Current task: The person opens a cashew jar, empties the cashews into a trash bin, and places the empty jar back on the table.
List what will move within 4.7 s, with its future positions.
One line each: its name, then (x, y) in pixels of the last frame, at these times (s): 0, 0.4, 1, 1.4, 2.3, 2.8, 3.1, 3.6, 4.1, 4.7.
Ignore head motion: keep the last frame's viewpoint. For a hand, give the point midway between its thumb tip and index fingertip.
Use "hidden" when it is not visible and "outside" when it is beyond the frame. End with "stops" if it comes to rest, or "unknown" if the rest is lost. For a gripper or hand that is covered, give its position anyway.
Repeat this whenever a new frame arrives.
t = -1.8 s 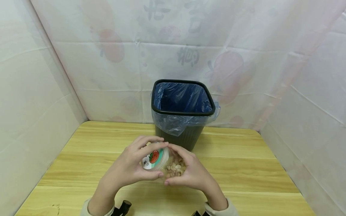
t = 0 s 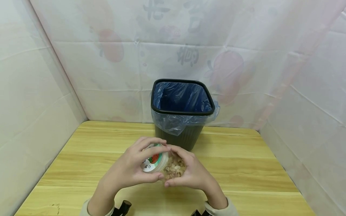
clear plastic cashew jar: (171, 163) (170, 163) (169, 161) (169, 161) (170, 160) (171, 158) (172, 157) (174, 154) (175, 152) (177, 151)
jar lid with colorful label: (155, 159) (154, 158) (153, 156) (153, 155) (152, 154) (148, 152) (146, 151) (143, 149) (141, 146) (139, 143)
left hand: (172, 164) (171, 162) (170, 157) (170, 157) (168, 155) (166, 153) (164, 152) (161, 149) (159, 145) (156, 142)
right hand: (169, 166) (168, 164) (168, 163) (168, 163) (168, 162) (170, 160) (172, 159) (176, 155) (180, 154) (182, 152)

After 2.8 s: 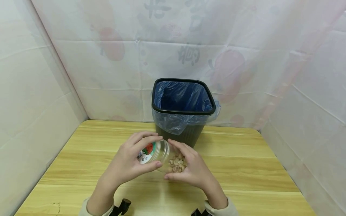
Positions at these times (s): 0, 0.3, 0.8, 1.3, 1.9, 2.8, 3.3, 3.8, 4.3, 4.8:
clear plastic cashew jar: (171, 158) (172, 156) (174, 154) (176, 152) stops
jar lid with colorful label: (149, 152) (147, 150) (144, 148) (142, 145) (139, 143) (138, 143) (137, 144) (136, 145) (134, 146) (133, 148)
left hand: (167, 153) (165, 151) (162, 148) (160, 145) (156, 141) (154, 143) (153, 144) (151, 145) (149, 146) (147, 148)
right hand: (171, 159) (173, 158) (177, 155) (180, 153) (183, 152) stops

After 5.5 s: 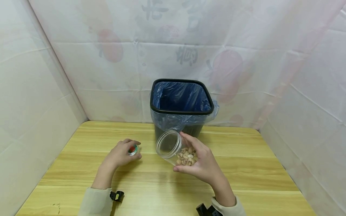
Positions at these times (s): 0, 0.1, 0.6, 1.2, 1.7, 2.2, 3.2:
clear plastic cashew jar: (177, 150) (177, 150) (177, 150) (177, 150) (177, 151) (178, 150) (195, 137)
jar lid with colorful label: (131, 150) (131, 151) (130, 152) (130, 154) (129, 155) (129, 156) (127, 158)
left hand: (144, 150) (144, 151) (144, 154) (143, 156) (143, 158) (143, 156) (164, 123)
right hand: (182, 152) (182, 152) (182, 152) (182, 152) (182, 152) (182, 152) (201, 138)

